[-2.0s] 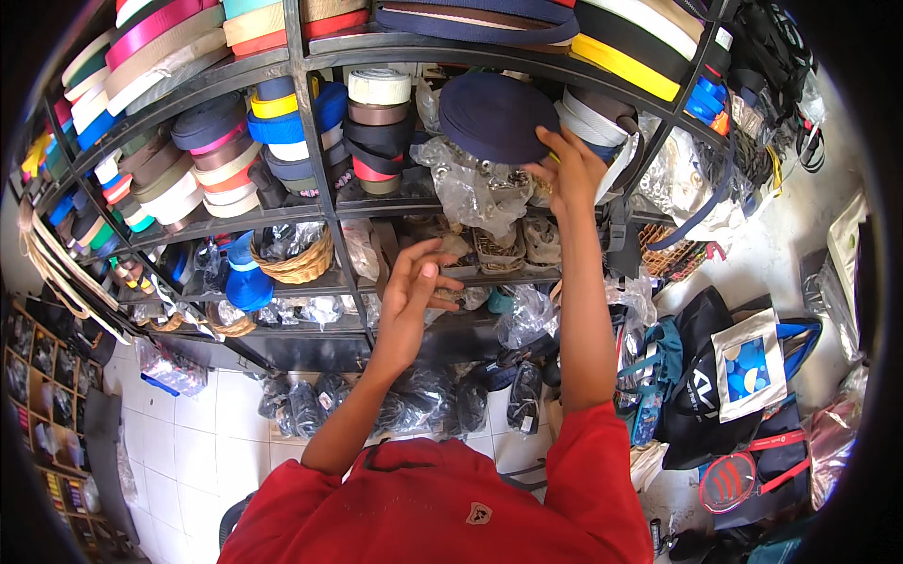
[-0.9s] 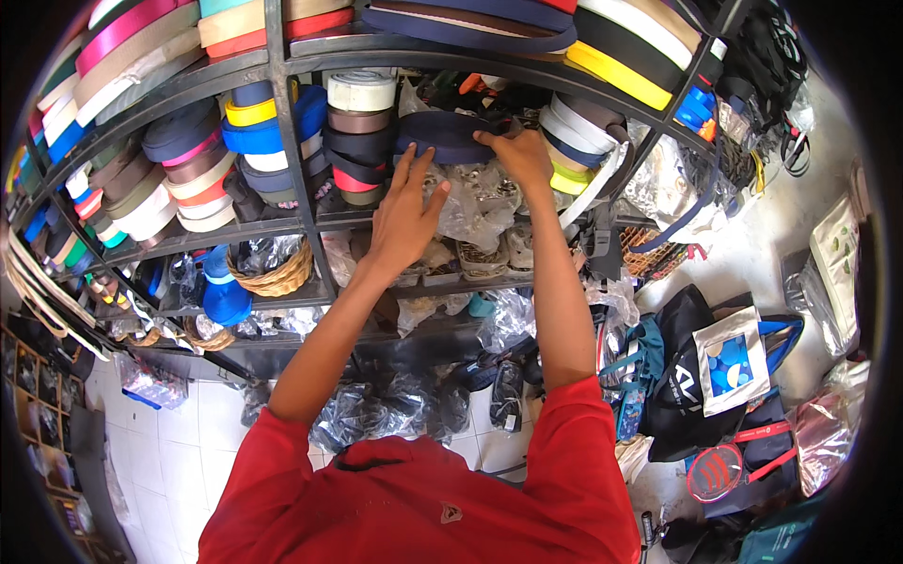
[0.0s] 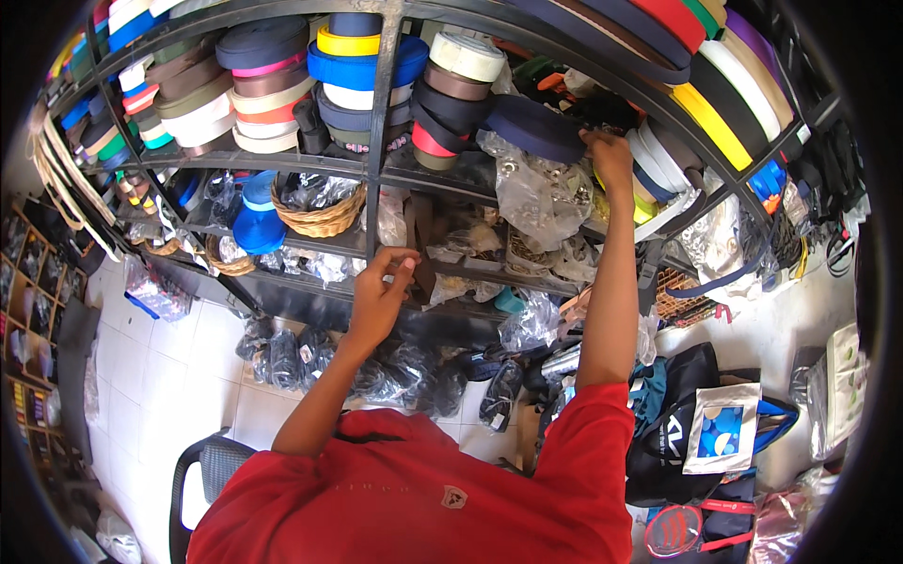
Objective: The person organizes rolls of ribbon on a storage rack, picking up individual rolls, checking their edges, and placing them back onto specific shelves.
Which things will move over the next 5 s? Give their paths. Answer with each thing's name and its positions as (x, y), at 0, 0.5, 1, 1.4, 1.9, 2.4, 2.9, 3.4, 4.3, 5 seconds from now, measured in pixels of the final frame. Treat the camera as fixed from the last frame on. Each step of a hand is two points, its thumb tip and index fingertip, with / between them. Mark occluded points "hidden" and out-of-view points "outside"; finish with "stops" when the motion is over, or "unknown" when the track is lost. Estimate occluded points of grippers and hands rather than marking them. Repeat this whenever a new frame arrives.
royal blue ribbon roll: (260, 231) (260, 231) (260, 231) (260, 231) (260, 231) (260, 231) (258, 230) (251, 252) (234, 286) (200, 293)
light blue ribbon roll: (260, 192) (260, 192) (260, 192) (274, 190) (286, 194) (291, 198) (290, 199) (292, 199) (279, 194) (261, 194)
left hand: (412, 260)/(416, 256) (387, 281)/(392, 279) (271, 238)/(258, 227) (288, 214)/(273, 165) (291, 219)/(284, 174) (294, 222)/(290, 179) (293, 221)/(287, 179) (296, 224)/(286, 182) (294, 221)/(276, 179) (249, 337)/(251, 296)
right hand: (582, 133)/(583, 132) (586, 131)/(589, 146) (642, 208)/(641, 199) (507, 385)/(504, 381) (357, 392)/(359, 386) (275, 250)/(288, 259) (279, 238)/(285, 250) (283, 263)/(296, 268) (306, 320)/(333, 294) (299, 347)/(319, 326)

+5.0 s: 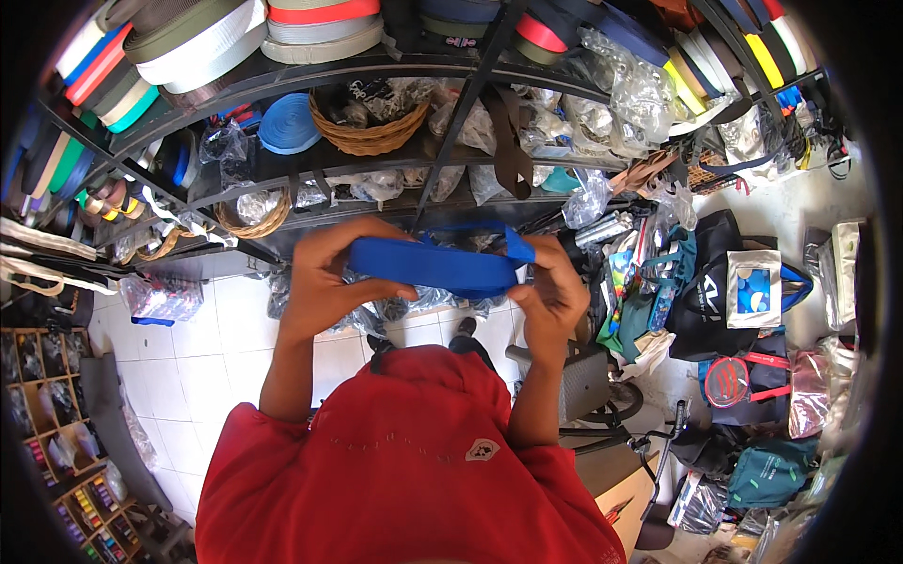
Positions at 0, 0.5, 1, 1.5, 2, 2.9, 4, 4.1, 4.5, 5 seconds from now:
royal blue ribbon roll: (432, 265) (533, 215) (708, 269) (730, 322) (735, 321) (723, 308) (732, 314) (734, 317) (732, 339) (735, 353)
left hand: (413, 295)/(403, 242) (428, 245)/(391, 181) (496, 267)/(471, 199) (531, 301)/(509, 237) (553, 271)/(531, 210) (579, 260)/(557, 204) (573, 283)/(557, 235) (572, 286)/(559, 236) (556, 261)/(539, 213) (565, 268)/(556, 217)
right hand: (494, 283)/(511, 250) (560, 263)/(568, 240) (592, 265)/(623, 222) (592, 282)/(622, 215) (588, 272)/(626, 217) (619, 238)/(637, 196) (667, 243)/(661, 216) (670, 242)/(664, 217) (657, 251)/(659, 227) (636, 263)/(649, 244)

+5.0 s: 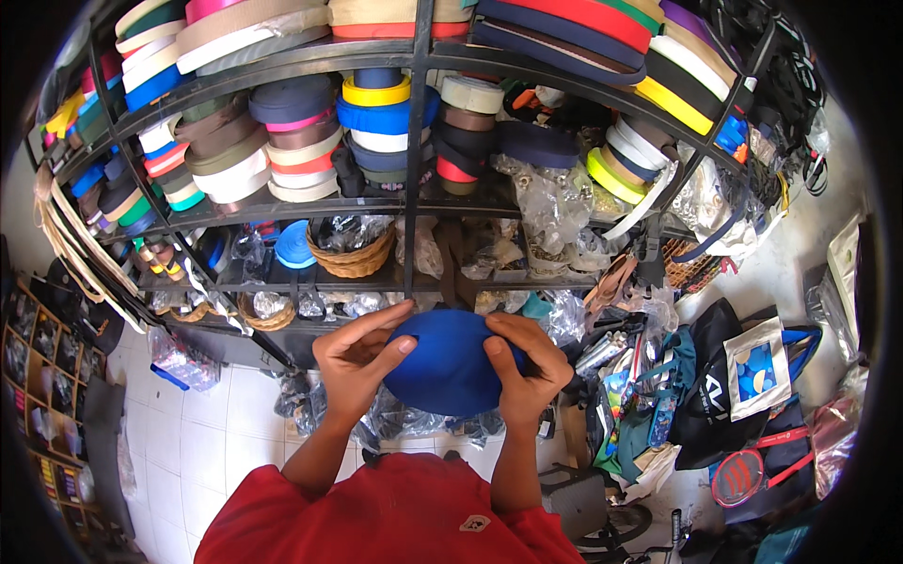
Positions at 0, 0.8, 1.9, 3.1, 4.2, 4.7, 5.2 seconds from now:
royal blue ribbon roll: (449, 362) (437, 378) (435, 358) (428, 348) (462, 342) (490, 342) (473, 343)
left hand: (411, 342)/(400, 303) (424, 347)/(424, 326) (433, 347)/(426, 326) (398, 343)/(386, 330) (422, 353)/(394, 297) unknown
right hand: (484, 339)/(494, 321) (465, 346)/(469, 330) (471, 326)/(477, 311) (494, 332)/(491, 310) (527, 326)/(508, 316) (555, 329)/(531, 324) (533, 326)/(513, 319)

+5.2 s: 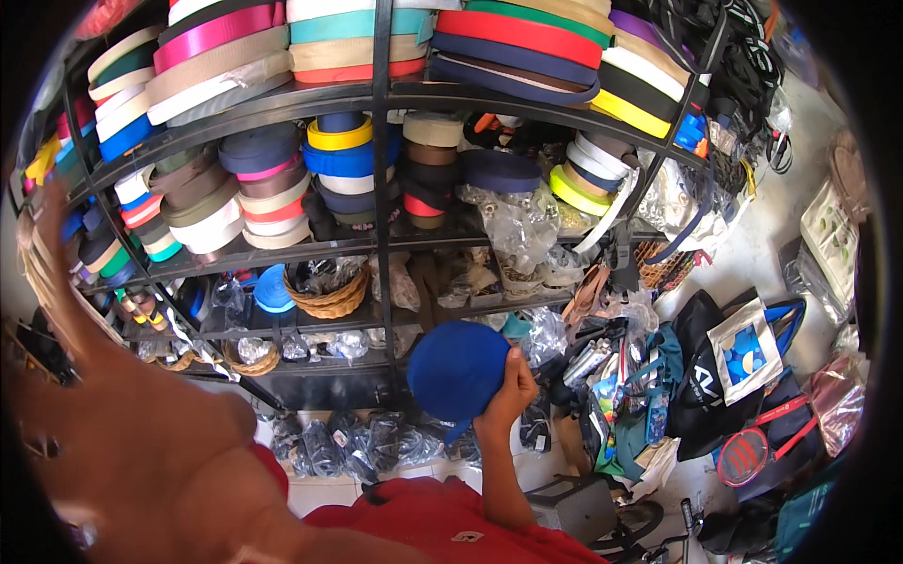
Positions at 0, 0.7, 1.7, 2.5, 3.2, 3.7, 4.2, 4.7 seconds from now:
royal blue ribbon roll: (459, 371) (395, 420) (434, 402) (479, 398) (468, 412) (436, 426) (416, 401) (408, 405)
left hand: (313, 524)/(90, 484) (379, 401)/(378, 383) (417, 377)/(420, 371) (480, 384)/(471, 374) (471, 405)/(463, 390) (422, 415)/(421, 406) (410, 404)/(403, 390) (396, 400)/(390, 390)
right hand: (515, 349)/(495, 344) (402, 394)/(401, 379) (470, 383)/(473, 370) (521, 377)/(516, 369) (506, 383)/(499, 378) (462, 392)/(460, 387) (465, 383)/(462, 375) (450, 383)/(445, 377)

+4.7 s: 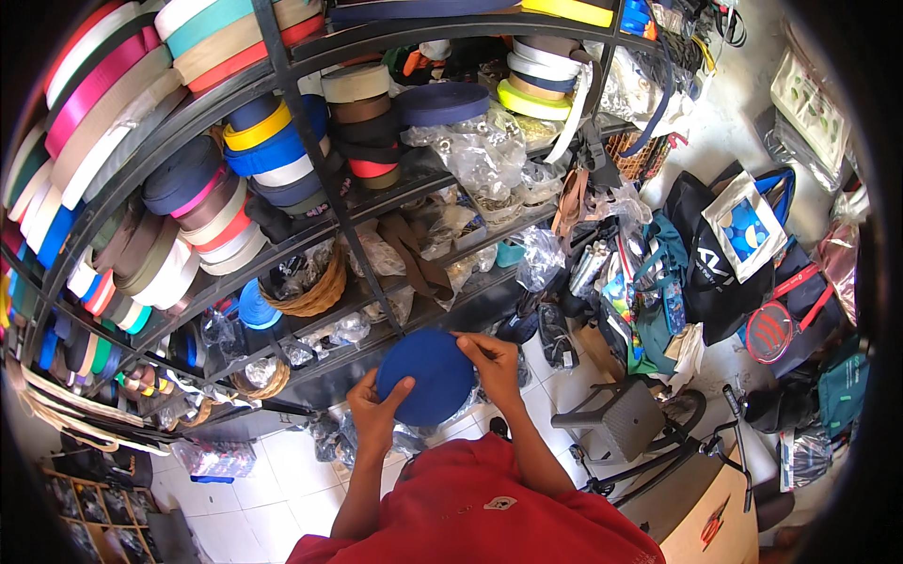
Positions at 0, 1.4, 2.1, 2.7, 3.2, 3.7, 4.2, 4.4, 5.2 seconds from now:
royal blue ribbon roll: (426, 376) (494, 297) (528, 103) (429, 88) stops
left hand: (412, 379)/(402, 369) (485, 306)/(467, 299) (530, 173)/(458, 108) (506, 143)/(459, 104) (522, 149)/(483, 114) (403, 327)/(400, 323) (312, 340)/(264, 313) (299, 331)/(269, 296) (291, 320)/(267, 274)
right hand: (460, 341)/(453, 336) (524, 289)/(522, 274) (481, 75)/(469, 83) (394, 81)/(386, 64) (397, 90)/(391, 91) (430, 62)/(424, 64) (584, 218)/(581, 215) (572, 325)/(566, 319) (587, 420)/(584, 416)

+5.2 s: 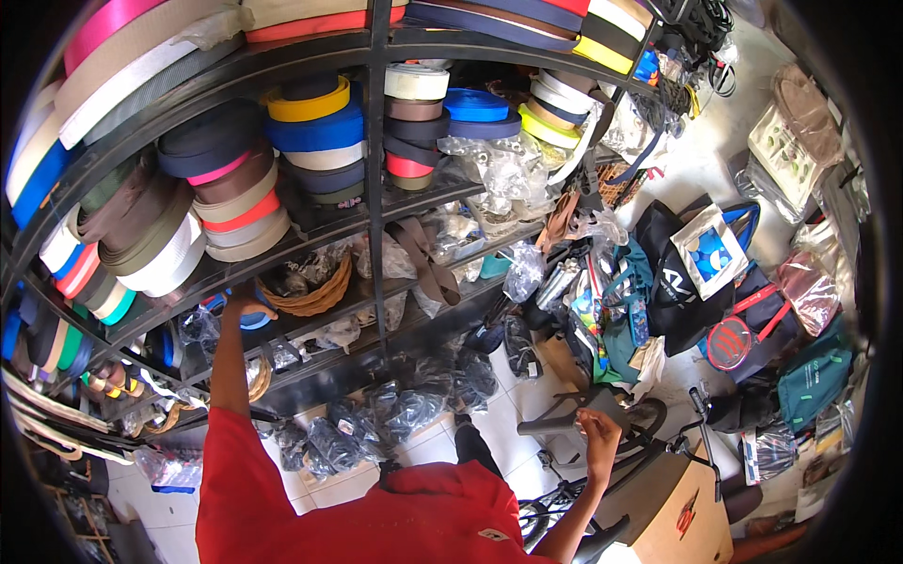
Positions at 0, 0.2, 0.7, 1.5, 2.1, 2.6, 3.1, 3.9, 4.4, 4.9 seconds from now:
light blue ribbon roll: (250, 313) (248, 311) (258, 314) (243, 319) (243, 327) (254, 344) (360, 382) (544, 281) (596, 251) (604, 244)
left hand: (275, 320)/(249, 270) (273, 320)/(247, 269) (266, 339)/(262, 276) (263, 349)/(256, 289) (274, 353)/(264, 306) (293, 368)/(276, 326) (397, 406)/(383, 362) (502, 308)/(459, 256) (506, 277)/(480, 257) (488, 261)/(495, 256)
right hand: (585, 415)/(581, 412) (577, 409)/(573, 406) (571, 409)/(568, 406) (554, 402)/(550, 401) (537, 405)/(534, 401) (479, 404)/(474, 397) (380, 396)/(389, 348) (534, 300)/(541, 269) (566, 273)/(566, 244) (566, 264)/(560, 235)

